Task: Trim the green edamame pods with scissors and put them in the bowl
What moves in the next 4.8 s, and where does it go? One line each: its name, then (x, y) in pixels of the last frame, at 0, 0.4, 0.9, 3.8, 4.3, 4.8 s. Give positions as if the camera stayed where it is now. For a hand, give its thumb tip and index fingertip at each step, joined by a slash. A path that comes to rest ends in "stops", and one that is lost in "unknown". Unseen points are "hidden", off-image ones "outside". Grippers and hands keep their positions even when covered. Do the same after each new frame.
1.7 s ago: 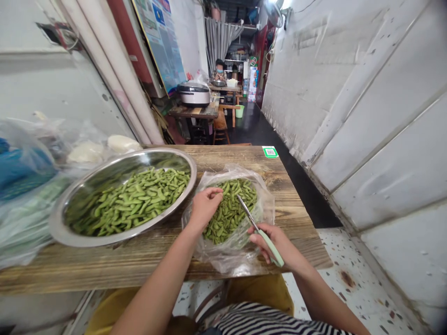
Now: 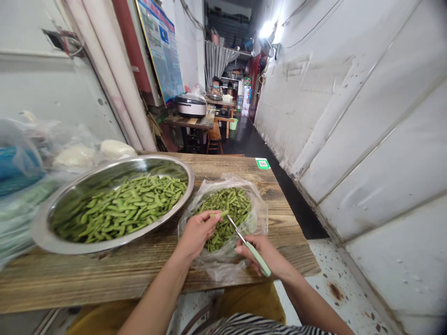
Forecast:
left hand: (223, 216)/(224, 213) (222, 217)/(220, 216) (225, 221)/(227, 225) unknown
right hand: (236, 248)/(240, 251) (238, 247)/(241, 247) (233, 261)/(237, 250) unknown

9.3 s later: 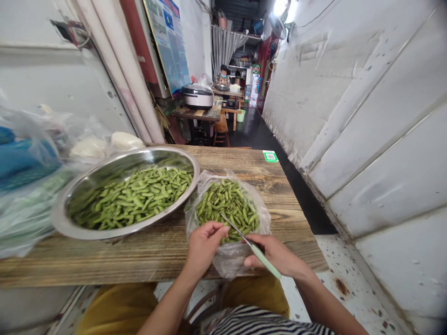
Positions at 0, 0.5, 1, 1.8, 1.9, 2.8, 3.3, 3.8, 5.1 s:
scissors with pale green handles: (252, 247) (252, 246) (262, 238) (256, 244) (256, 244) (256, 242) (253, 247) (252, 245) (265, 228)
green edamame pod: hidden hidden (223, 222) (224, 223) (224, 223) (219, 217) (215, 218) (213, 218) hidden
left hand: (229, 226)/(227, 232) (231, 229)/(228, 233) (231, 219)/(227, 219) (230, 221)/(229, 223) (230, 222)/(229, 224) (227, 217)/(223, 219) (225, 215)/(216, 224) (221, 214)/(211, 222) unknown
right hand: (243, 263)/(242, 251) (244, 262)/(243, 255) (252, 242)/(251, 238) (247, 259)/(248, 251) (247, 260)/(248, 252) (246, 251)/(247, 248) (245, 257)/(243, 253) (243, 252)/(245, 251) (252, 233)/(252, 229)

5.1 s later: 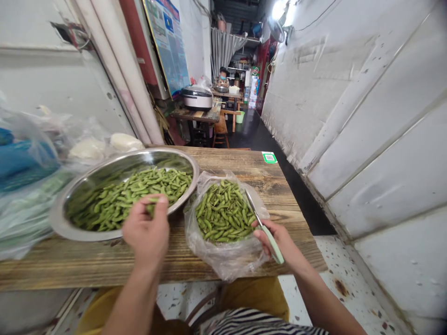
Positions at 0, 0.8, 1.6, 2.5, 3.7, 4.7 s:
scissors with pale green handles: (265, 229) (261, 235) (253, 245) (254, 245) (253, 239) (252, 242)
green edamame pod: hidden (234, 216) (226, 222) (224, 218) (203, 207) hidden
right hand: (251, 234)/(252, 230) (252, 240)/(251, 235) (242, 255)/(247, 255) (245, 251)/(244, 250) (242, 244)/(245, 245) (242, 245)/(242, 249)

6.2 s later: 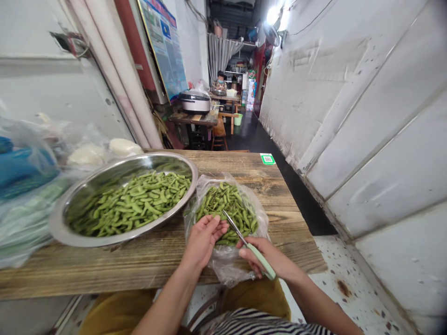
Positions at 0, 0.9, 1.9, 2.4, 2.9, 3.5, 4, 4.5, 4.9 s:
green edamame pod: hidden hidden (225, 219) (225, 222) (171, 202) hidden hidden hidden hidden
left hand: (223, 216)/(219, 219) (220, 217)/(221, 215) (227, 218)/(226, 216) (228, 219)/(224, 219) (186, 202)/(182, 196) (227, 214)/(228, 213) (229, 222)/(232, 221) (224, 216)/(219, 218) (225, 217)/(220, 223)
right hand: (238, 251)/(239, 254) (244, 246)/(244, 249) (243, 247)/(244, 250) (239, 250)/(237, 253) (242, 244)/(242, 247) (244, 243)/(243, 246) (239, 253)/(244, 252) (243, 249)/(242, 251) (243, 248)/(245, 254)

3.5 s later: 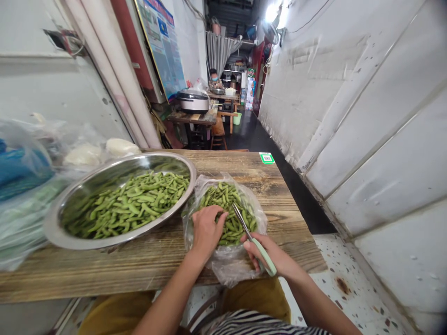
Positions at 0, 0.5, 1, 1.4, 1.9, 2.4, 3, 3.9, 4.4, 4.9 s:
green edamame pod: (219, 216) (225, 222) (225, 218) (224, 221) (173, 199) hidden hidden hidden hidden hidden
left hand: (226, 214)/(226, 213) (228, 222)/(231, 221) (223, 216)/(218, 219) (223, 218)/(218, 223) (177, 202)/(172, 198) (174, 201)/(180, 199) (148, 184)/(149, 175) (155, 202)/(161, 191) (219, 226)/(224, 226) (220, 223)/(221, 220)
right hand: (243, 244)/(242, 246) (238, 254)/(243, 253) (242, 250)/(241, 251) (242, 249)/(244, 254) (245, 242)/(246, 243) (244, 243)/(244, 243) (244, 238)/(243, 237) (241, 240)/(239, 237) (247, 238)/(245, 236) (246, 241)/(243, 240)

